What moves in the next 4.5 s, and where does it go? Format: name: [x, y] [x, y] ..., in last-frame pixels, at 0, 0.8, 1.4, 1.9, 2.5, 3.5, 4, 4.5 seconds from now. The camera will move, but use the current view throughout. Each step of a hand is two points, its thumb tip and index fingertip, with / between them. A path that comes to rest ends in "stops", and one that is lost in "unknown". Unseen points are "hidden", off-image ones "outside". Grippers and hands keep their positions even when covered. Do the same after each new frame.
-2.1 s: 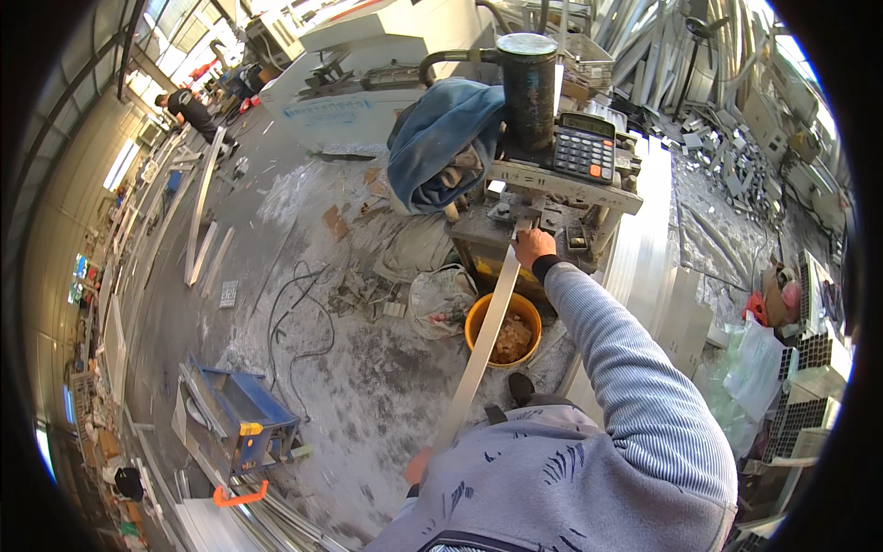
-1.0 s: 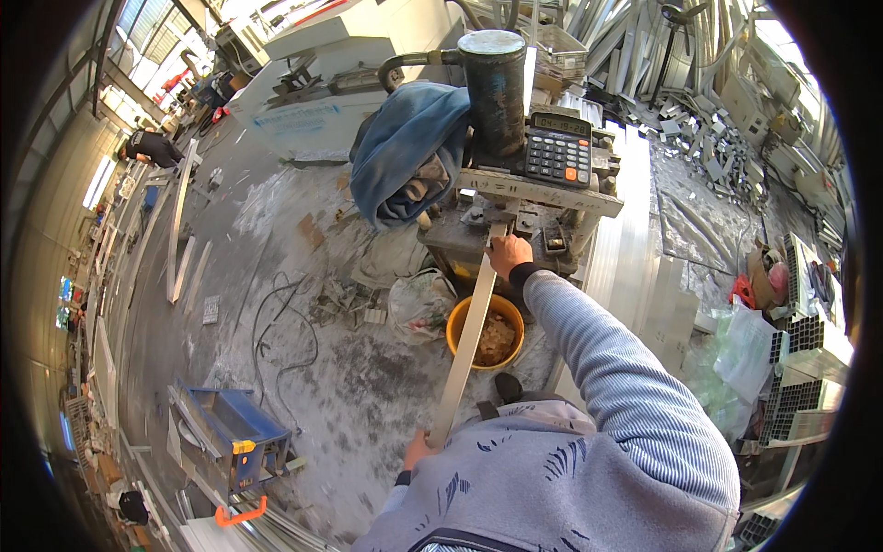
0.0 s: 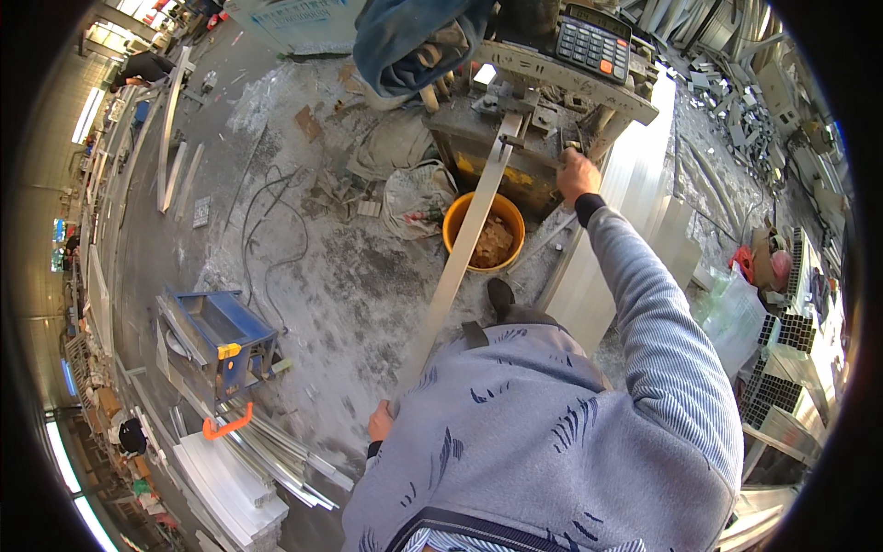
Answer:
long aluminum profile bar: [444, 295] [446, 300] [449, 298] [446, 301] [442, 311] [451, 301] [442, 325] [442, 319]
left hand: [392, 408]/[389, 405] [389, 413]/[390, 410] [394, 408]/[392, 406] [398, 402]/[394, 400] [397, 401]/[395, 398] [404, 414]/[398, 411] [386, 451]/[378, 452] [391, 440]/[384, 439]
right hand: [559, 166]/[567, 158] [576, 166]/[574, 145] [563, 262]/[562, 252] [554, 305]/[554, 297] [543, 281]/[544, 272] [487, 162]/[488, 167] [462, 222]/[464, 228] [469, 204]/[469, 210]

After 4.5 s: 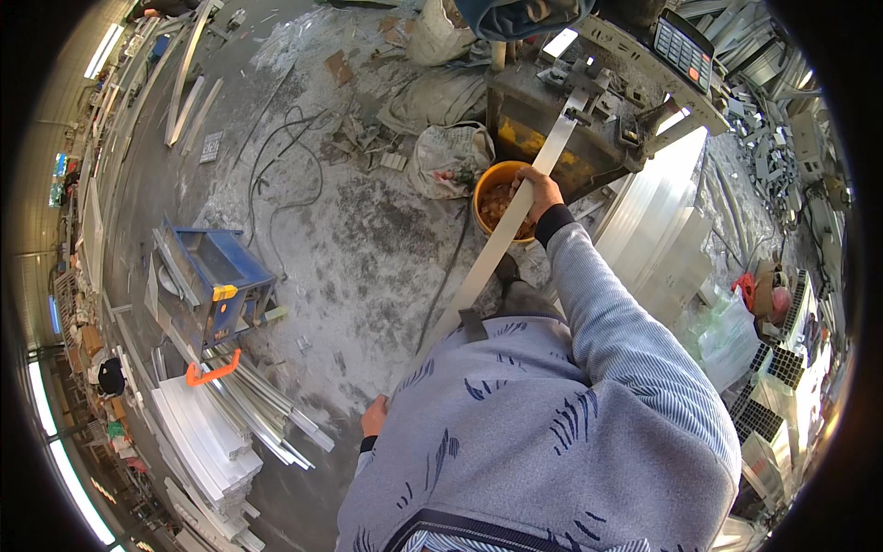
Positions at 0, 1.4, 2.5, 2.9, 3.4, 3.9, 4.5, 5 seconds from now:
long aluminum profile bar: [472, 283] [483, 265] [484, 264] [483, 265] [482, 266] [479, 274] stops
left hand: [393, 405]/[385, 403] [401, 383]/[399, 379] [406, 379]/[400, 376] [407, 378]/[400, 375] [406, 379]/[400, 375] [407, 387]/[399, 381] stops
right hand: [521, 169]/[519, 175] [599, 169]/[612, 148] [541, 134]/[539, 143] [542, 134]/[539, 141] [540, 135]/[538, 140] [538, 141]/[536, 147] stops

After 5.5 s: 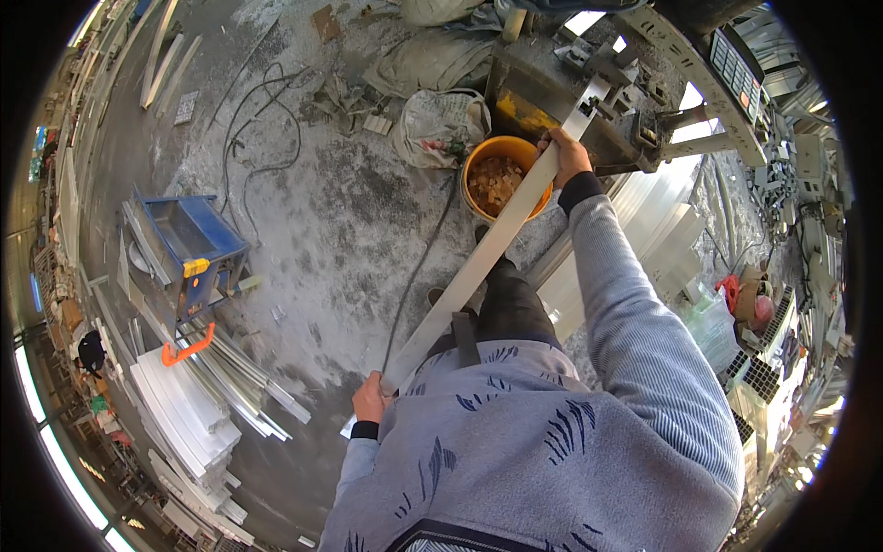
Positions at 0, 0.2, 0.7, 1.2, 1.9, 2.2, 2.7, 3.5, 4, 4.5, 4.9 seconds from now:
long aluminum profile bar: [469, 276] [471, 272] [461, 286] [461, 286] [475, 258] stops
left hand: [387, 389]/[380, 379] [393, 389]/[379, 377] [367, 425]/[355, 416] [370, 418]/[358, 407] [395, 373]/[387, 364] [397, 372]/[388, 363] [391, 369]/[387, 362] [400, 362]/[392, 357] stops
right hand: [551, 131]/[547, 139] [553, 130]/[548, 138] [517, 183]/[513, 187] [520, 175]/[518, 178] [636, 158]/[648, 142] [640, 157]/[650, 133] [638, 157]/[646, 132] [558, 109]/[553, 111] stops

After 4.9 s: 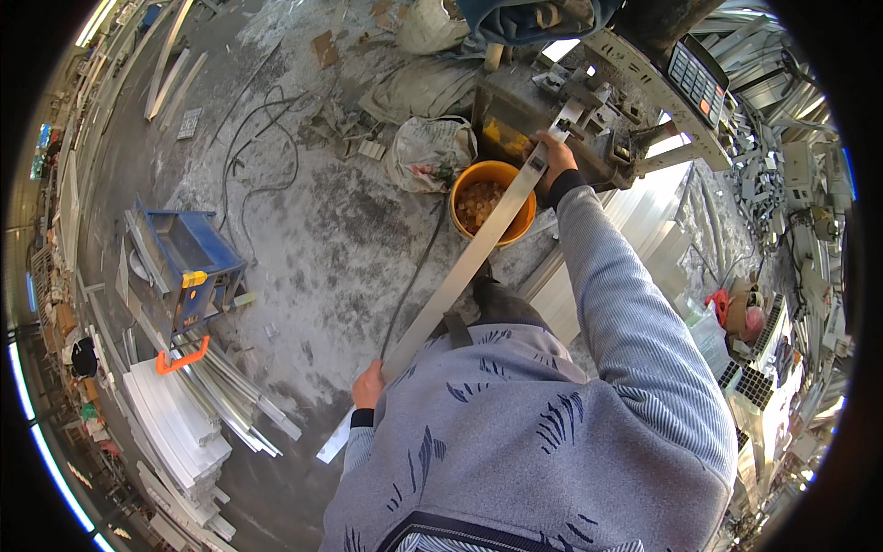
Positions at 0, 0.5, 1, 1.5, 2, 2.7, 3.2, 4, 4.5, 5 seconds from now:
long aluminum profile bar: [462, 270] [462, 273] [460, 278] [463, 277] [470, 273] [467, 275] [471, 268] [450, 300] [455, 291] [459, 285]
left hand: [384, 373]/[381, 368] [385, 381]/[377, 371] [389, 383]/[377, 372] [388, 391]/[378, 378] [388, 399]/[377, 386] [389, 398]/[374, 381] [384, 397]/[373, 382] [363, 429]/[352, 415] [372, 419]/[360, 403] [375, 395]/[368, 389]
right hand: [540, 131]/[535, 137] [536, 138]/[534, 145] [539, 141]/[534, 146] [538, 142]/[535, 146] [540, 143]/[537, 151] [541, 143]/[536, 151] [538, 141]/[535, 148] [504, 193]/[502, 195] [514, 177]/[510, 181] [604, 175]/[617, 166]

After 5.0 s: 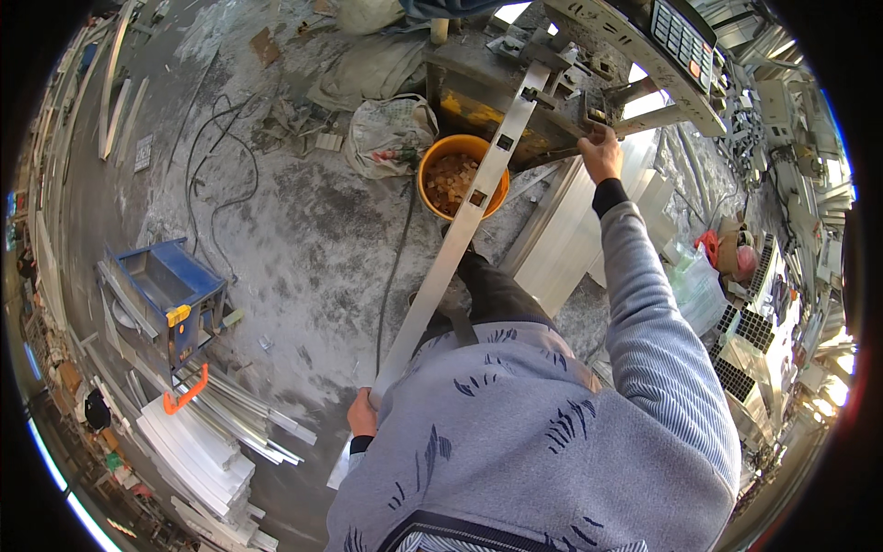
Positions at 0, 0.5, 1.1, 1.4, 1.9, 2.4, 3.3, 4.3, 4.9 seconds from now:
long aluminum profile bar: [441, 272] [439, 270] [441, 264] [442, 261] [441, 265] [440, 267] [429, 286] [428, 292] [431, 277]
left hand: [378, 398]/[370, 393] [376, 398]/[369, 394] [384, 397]/[370, 389] [382, 396]/[370, 388] [380, 398]/[371, 390] [381, 398]/[370, 391] [373, 421]/[360, 414] [369, 428]/[356, 423] [380, 401]/[367, 394]
right hand: [579, 139]/[592, 126] [588, 136]/[598, 113] [588, 134]/[595, 110] [579, 130]/[596, 106] [512, 103]/[509, 110] [502, 102]/[500, 107] [486, 136]/[484, 143] [478, 149]/[475, 154] [589, 129]/[601, 109]

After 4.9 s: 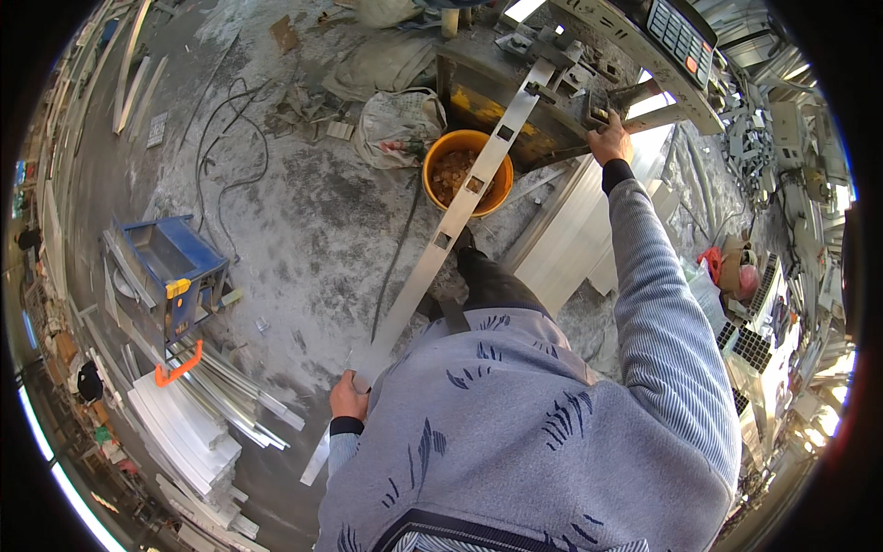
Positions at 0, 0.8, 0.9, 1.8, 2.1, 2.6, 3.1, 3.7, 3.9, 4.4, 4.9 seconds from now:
left hand: [367, 385]/[355, 377] [368, 388]/[356, 376] [367, 388]/[356, 376] [388, 356]/[372, 343] [387, 356]/[372, 343] [385, 354]/[374, 347] [385, 354]/[374, 346] [367, 383]/[355, 373] [365, 400]/[352, 390] [361, 402]/[349, 394] [367, 391]/[354, 382]
right hand: [593, 130]/[606, 111] [581, 134]/[595, 108] [554, 127]/[572, 107] [505, 99]/[502, 106] [506, 98]/[503, 104] [507, 98]/[503, 103] [508, 96]/[505, 103] [485, 136]/[481, 143] [475, 157]/[473, 162] [471, 160]/[468, 165] [528, 142]/[527, 138]

